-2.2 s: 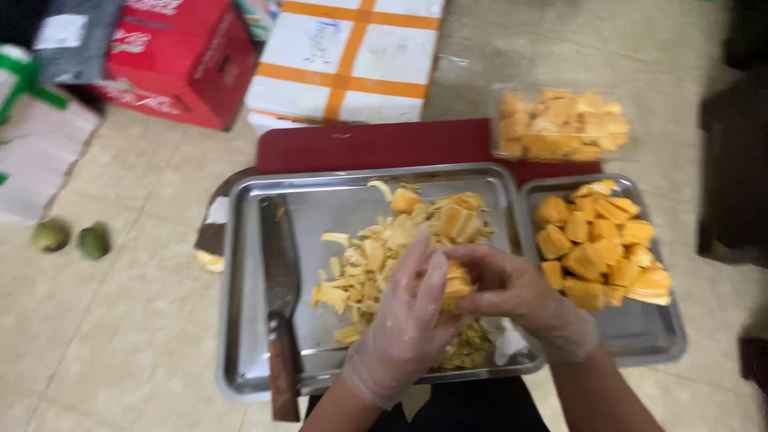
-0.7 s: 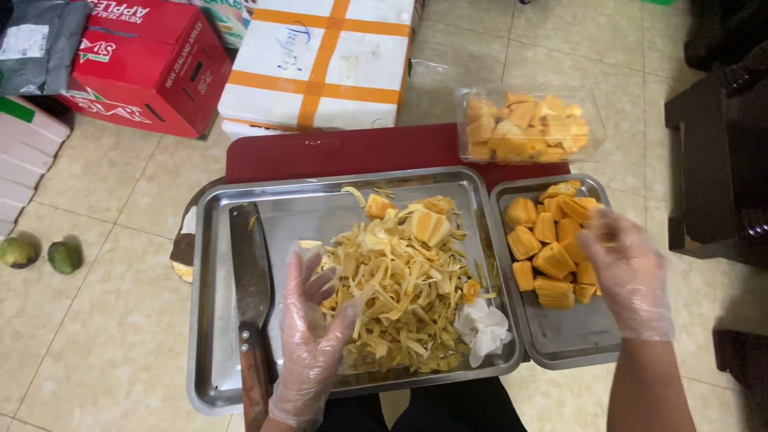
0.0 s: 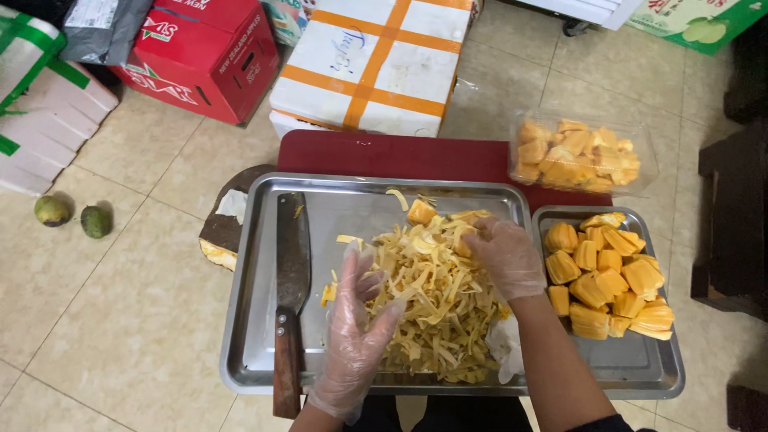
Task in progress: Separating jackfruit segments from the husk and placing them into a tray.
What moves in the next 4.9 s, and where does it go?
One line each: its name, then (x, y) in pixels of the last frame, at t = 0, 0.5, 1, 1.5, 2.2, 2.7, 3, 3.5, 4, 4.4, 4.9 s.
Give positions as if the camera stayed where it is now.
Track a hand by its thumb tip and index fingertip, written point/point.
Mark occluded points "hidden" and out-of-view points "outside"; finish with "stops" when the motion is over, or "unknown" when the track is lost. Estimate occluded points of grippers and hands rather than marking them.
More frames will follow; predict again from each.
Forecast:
jackfruit segment with pale fibres: (467, 241) (483, 219) (432, 265) (424, 273) (430, 278) (426, 282) (414, 271) (388, 258) (416, 275) (427, 283) (423, 279)
left hand: (399, 308)/(350, 251) (422, 319)/(422, 283) (456, 294)/(439, 240) (447, 296)/(415, 246) (445, 298)/(417, 253) (443, 318)/(433, 259) (400, 276)/(422, 257) (370, 261)/(399, 238) (434, 299)/(421, 256) (441, 301)/(435, 266) (440, 292)/(427, 260)
right hand: (470, 235)/(476, 227) (492, 212)/(504, 205) (461, 257)/(445, 269) (498, 257)/(494, 228) (452, 282)/(446, 230) (470, 267)/(458, 232) (463, 278)/(461, 276) (448, 278)/(463, 289) (443, 273)/(437, 259) (451, 273)/(453, 274) (449, 270)/(446, 264)

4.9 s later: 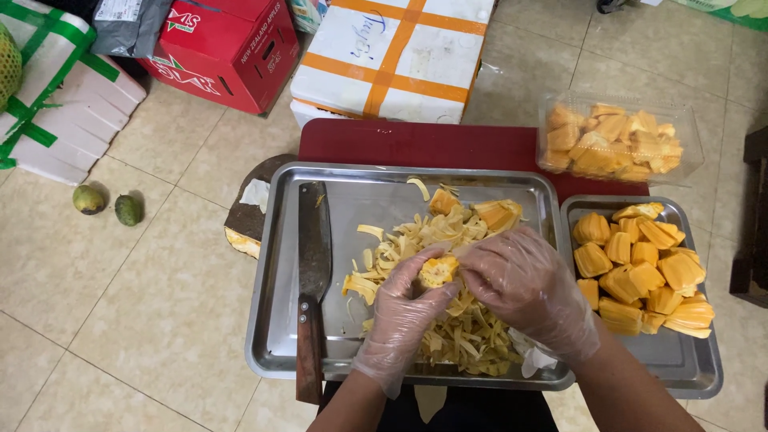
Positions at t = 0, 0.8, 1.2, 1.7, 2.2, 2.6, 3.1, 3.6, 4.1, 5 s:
jackfruit segment with pale fibres: (438, 271) (445, 273) (430, 260) (413, 256) (444, 267) (450, 275) (438, 272) (439, 265) (442, 283) (437, 269)
left hand: (456, 284)/(443, 251) (461, 286)/(449, 254) (424, 263)/(431, 238) (404, 260)/(398, 225) (444, 299)/(438, 261) (457, 292)/(455, 255) (434, 277)/(427, 250) (450, 283)/(428, 252) (440, 282)/(430, 251) (437, 278)/(431, 256)
right hand: (466, 263)/(462, 257) (476, 259)/(472, 267) (486, 253)/(487, 252) (516, 257)/(506, 238) (469, 263)/(465, 257) (467, 268)/(466, 269) (486, 262)/(477, 261) (456, 275)/(463, 278) (479, 266)/(476, 267) (462, 277)/(455, 264)

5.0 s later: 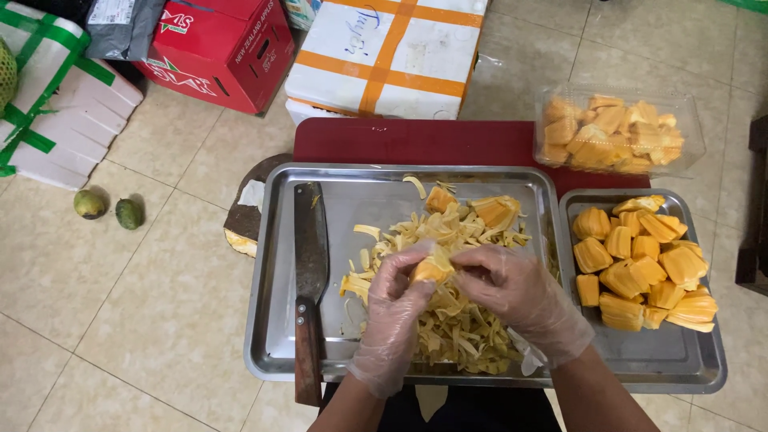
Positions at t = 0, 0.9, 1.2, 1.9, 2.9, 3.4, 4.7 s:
jackfruit segment with pale fibres: (432, 269) (424, 267) (408, 256) (414, 255) (421, 259) (423, 262) (429, 270)
left hand: (432, 279)/(426, 257) (403, 266)/(400, 239) (386, 256)/(387, 238) (388, 255)/(398, 233) (396, 264)/(396, 245) (402, 267)/(399, 245) (438, 281)/(417, 250)
right hand: (457, 277)/(450, 263) (466, 266)/(465, 265) (475, 260)/(476, 256) (457, 261)/(445, 261) (454, 270)/(451, 271) (453, 270)/(456, 276) (459, 280)/(459, 276)

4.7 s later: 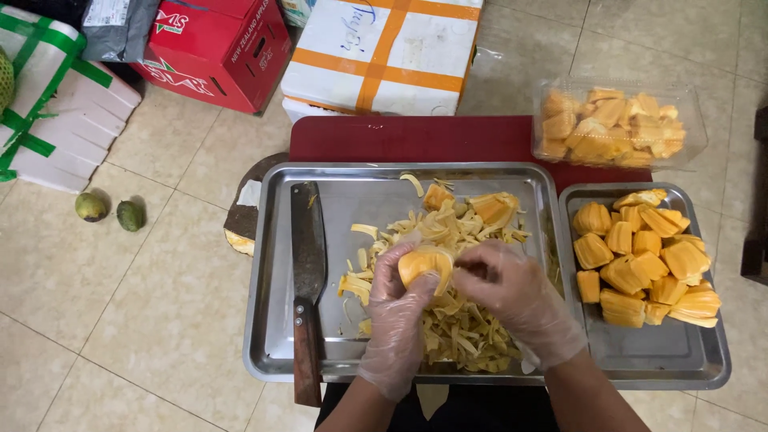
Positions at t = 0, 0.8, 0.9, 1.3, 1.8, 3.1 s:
left hand: (435, 279)/(414, 248) (425, 284)/(405, 234) (423, 281)/(406, 236) (439, 285)/(423, 254) (417, 273)/(406, 238) (413, 269)/(409, 249)
right hand: (456, 278)/(456, 274) (492, 254)/(477, 232) (494, 248)/(480, 233) (460, 264)/(464, 277) (456, 272)/(454, 277) (451, 274)/(453, 275)

